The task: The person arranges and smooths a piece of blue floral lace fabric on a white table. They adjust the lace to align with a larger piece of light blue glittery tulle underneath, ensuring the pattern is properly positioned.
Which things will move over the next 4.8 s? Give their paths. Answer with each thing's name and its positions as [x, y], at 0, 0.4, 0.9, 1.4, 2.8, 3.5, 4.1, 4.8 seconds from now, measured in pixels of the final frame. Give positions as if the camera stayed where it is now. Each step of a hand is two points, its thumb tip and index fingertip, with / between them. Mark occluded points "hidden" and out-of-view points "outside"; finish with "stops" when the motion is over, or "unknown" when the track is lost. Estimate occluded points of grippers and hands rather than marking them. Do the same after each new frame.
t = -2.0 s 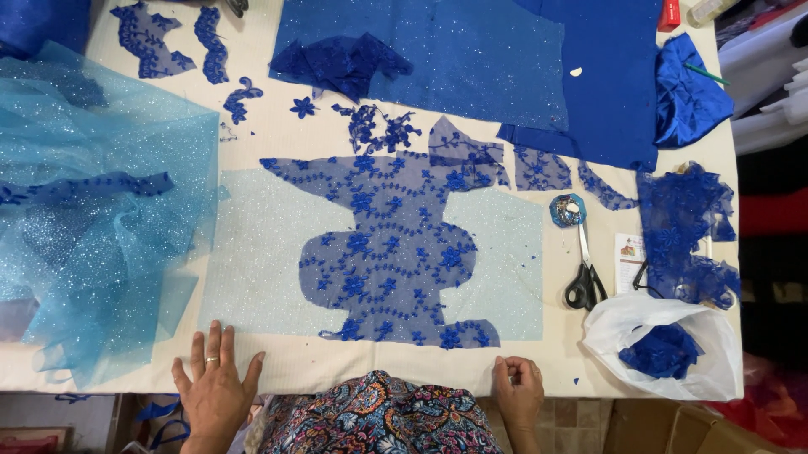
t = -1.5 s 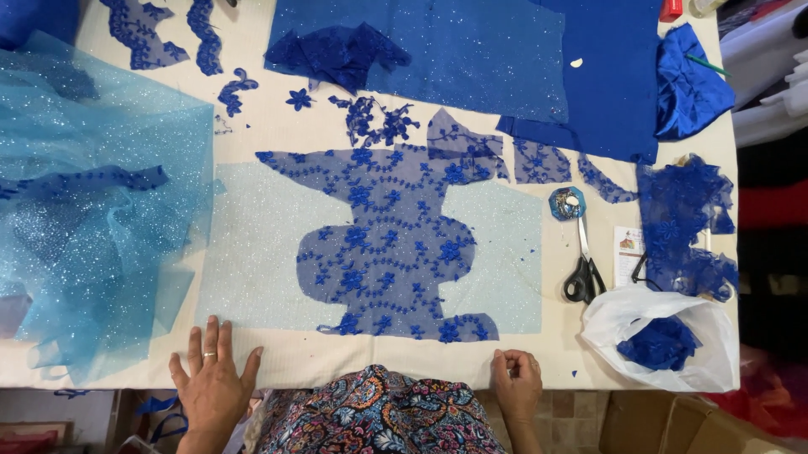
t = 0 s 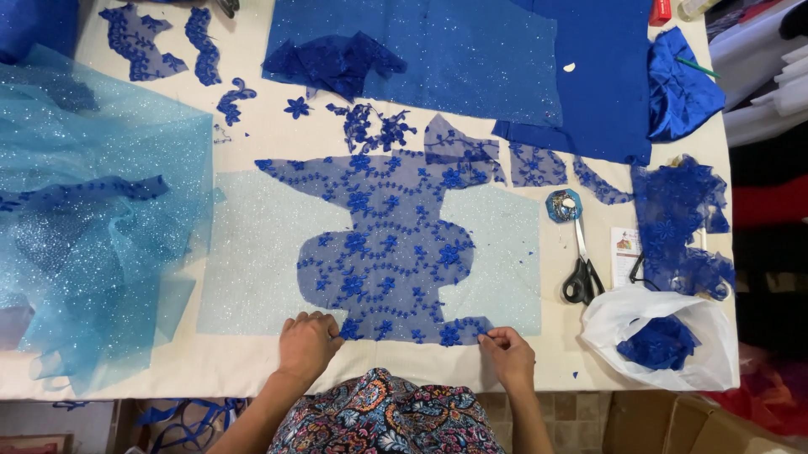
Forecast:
left hand: [337, 340]/[332, 339] [335, 340]/[334, 342] [340, 338]/[336, 339] [344, 315]/[330, 323] [341, 341]/[335, 333] [338, 315]/[337, 325] [337, 320]/[329, 334] [323, 333]/[313, 347]
right hand: [481, 337]/[486, 338] [486, 340]/[487, 343] [492, 334]/[496, 331] [494, 333]/[495, 328] [495, 302]/[495, 298] [497, 303]/[497, 300] [508, 334]/[512, 330] [476, 354]/[474, 350]

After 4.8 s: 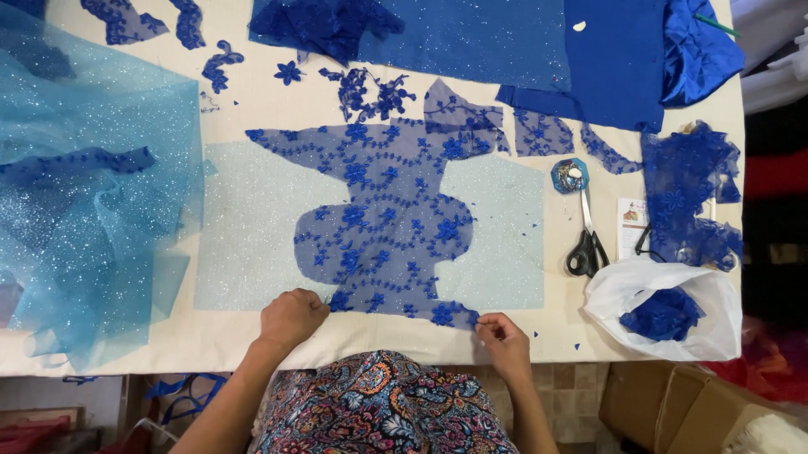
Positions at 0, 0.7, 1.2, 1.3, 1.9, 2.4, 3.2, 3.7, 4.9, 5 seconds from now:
large blue floral lace piece: [386, 217] [386, 217] [387, 214] [387, 214] [387, 211] [387, 211] [387, 208] [387, 201] stops
left hand: [323, 308]/[314, 323] [287, 285]/[275, 282] [306, 242]/[294, 238] [307, 243]/[300, 241] [296, 226]/[295, 221] [290, 225]/[286, 217] [354, 192]/[349, 196] [350, 186]/[347, 191] [330, 127]/[325, 126] [336, 128]/[326, 120]
right hand: [479, 328]/[477, 325] [456, 308]/[458, 309] [368, 292]/[376, 271] [366, 291]/[373, 269] [360, 305]/[362, 268] [362, 303]/[367, 265] [362, 262]/[368, 253] [359, 256]/[356, 232] [350, 219]/[350, 197] [350, 220]/[350, 194]

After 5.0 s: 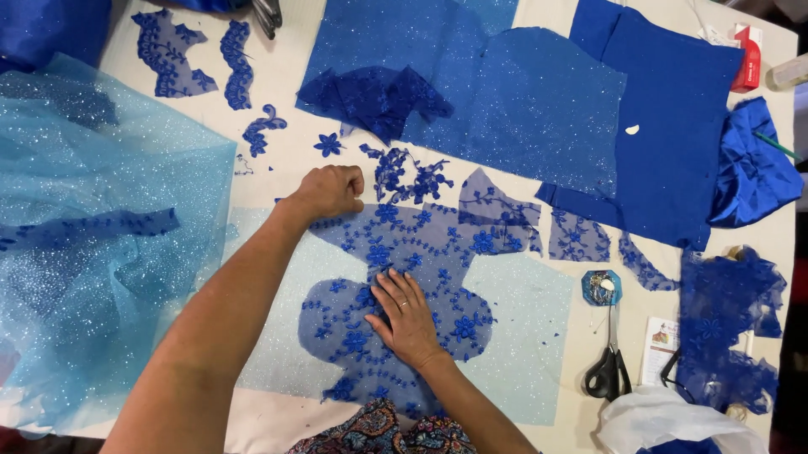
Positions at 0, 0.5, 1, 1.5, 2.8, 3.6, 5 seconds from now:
left hand: [366, 209]/[357, 199] [361, 212]/[358, 203] [367, 210]/[363, 206] [362, 203]/[355, 193] [307, 293]/[308, 278] [409, 278]/[397, 245] [425, 288]/[422, 241]
right hand: [365, 315]/[369, 288] [365, 315]/[374, 296] [363, 315]/[372, 290] [369, 307]/[368, 279] [354, 315]/[360, 289] [390, 211]/[399, 208] [530, 233]/[542, 230]

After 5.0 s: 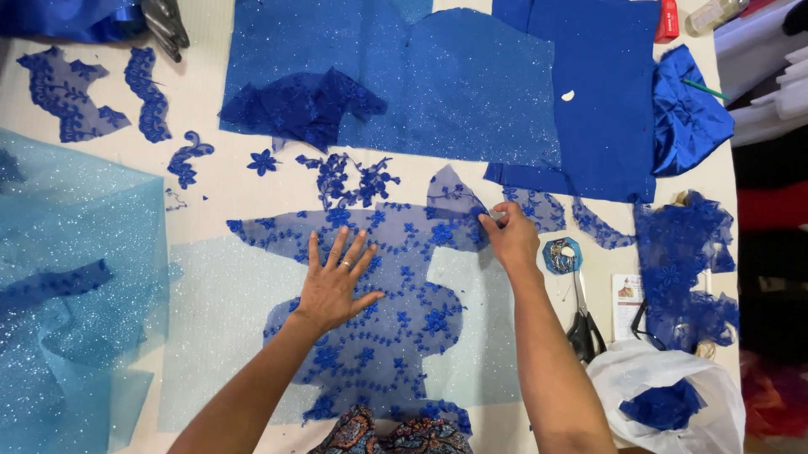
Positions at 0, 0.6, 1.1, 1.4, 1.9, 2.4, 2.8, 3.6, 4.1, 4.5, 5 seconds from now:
large blue floral lace piece: [375, 300] [374, 302] [375, 305] [372, 308] [369, 315] stops
left hand: [386, 294]/[376, 247] [342, 263]/[326, 220] [376, 315]/[376, 279] [361, 361]/[366, 324] [382, 424]/[395, 387] [307, 452]/[314, 422] [315, 438]/[315, 404] [303, 419]/[301, 417] [302, 417]/[303, 408] [301, 431]/[302, 418] [293, 430]/[295, 418]
right hand: [485, 219]/[496, 214] [450, 249]/[452, 241] [410, 281]/[414, 265] [410, 350]/[412, 336] [398, 417]/[401, 398] [457, 436]/[463, 435] [457, 370]/[463, 372] [457, 374]/[460, 373] [456, 380]/[459, 379] [472, 410]/[473, 408] [467, 426]/[466, 419]

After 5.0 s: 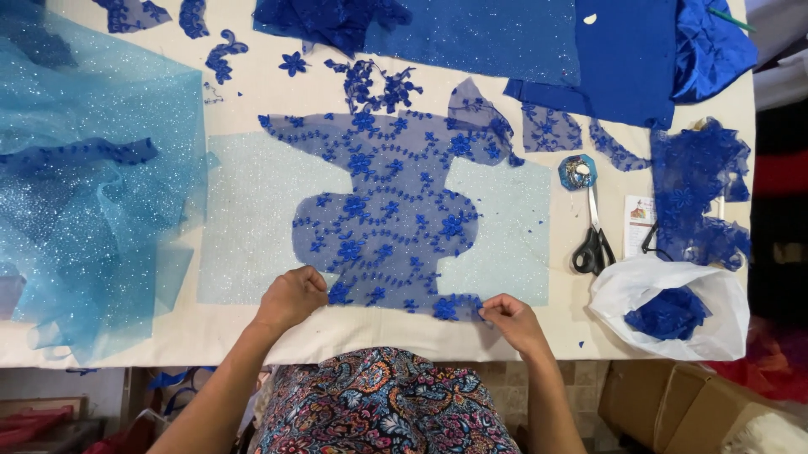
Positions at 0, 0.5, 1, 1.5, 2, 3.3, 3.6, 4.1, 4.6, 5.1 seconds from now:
left hand: [324, 298]/[325, 291] [318, 298]/[320, 294] [311, 294]/[319, 294] [317, 293]/[318, 293] [309, 233]/[292, 228] [343, 228]/[352, 206] [305, 231]/[316, 211] [295, 233]/[299, 217] [351, 294]/[337, 284] [340, 293]/[324, 306]
right hand: [483, 313]/[482, 310] [475, 319]/[476, 314] [477, 304]/[482, 309] [377, 286]/[388, 257] [367, 271]/[377, 255] [369, 274]/[360, 248] [362, 283]/[357, 248] [363, 284]/[358, 260] [430, 307]/[433, 293] [427, 326]/[431, 313]

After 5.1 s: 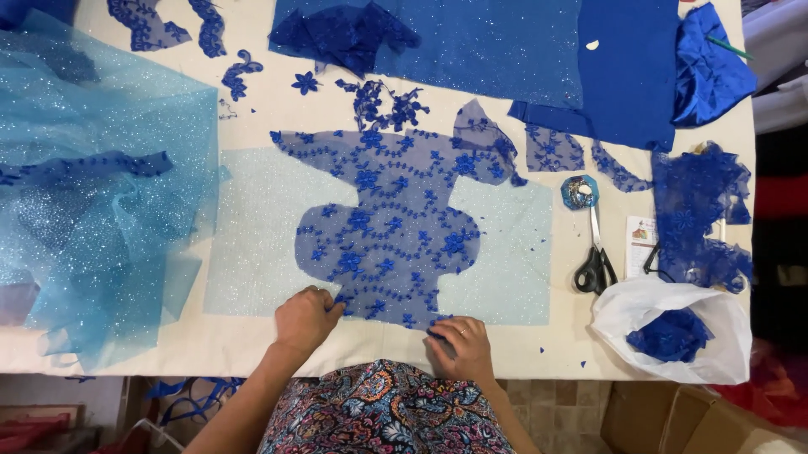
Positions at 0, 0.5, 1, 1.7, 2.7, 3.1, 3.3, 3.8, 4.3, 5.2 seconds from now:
large blue floral lace piece: [394, 223] [394, 222] [395, 220] [395, 220] [394, 213] [394, 208] [393, 207] [395, 205] [396, 202] [397, 210]
left hand: [343, 306]/[328, 318] [403, 293]/[398, 264] [402, 301]/[387, 251] [420, 243]/[409, 207] [311, 133]/[296, 116] [323, 127]/[311, 126] [322, 134]/[309, 128] [331, 122]/[320, 118] [276, 112]/[271, 90] [450, 204]/[449, 178]
right hand: [428, 341]/[433, 327] [531, 280]/[556, 276] [547, 279]/[547, 294] [422, 226]/[423, 209] [381, 183]/[376, 166] [360, 179]/[354, 155] [360, 180]/[356, 156] [358, 183]/[356, 150] [366, 175]/[369, 143] [506, 151]/[513, 151]

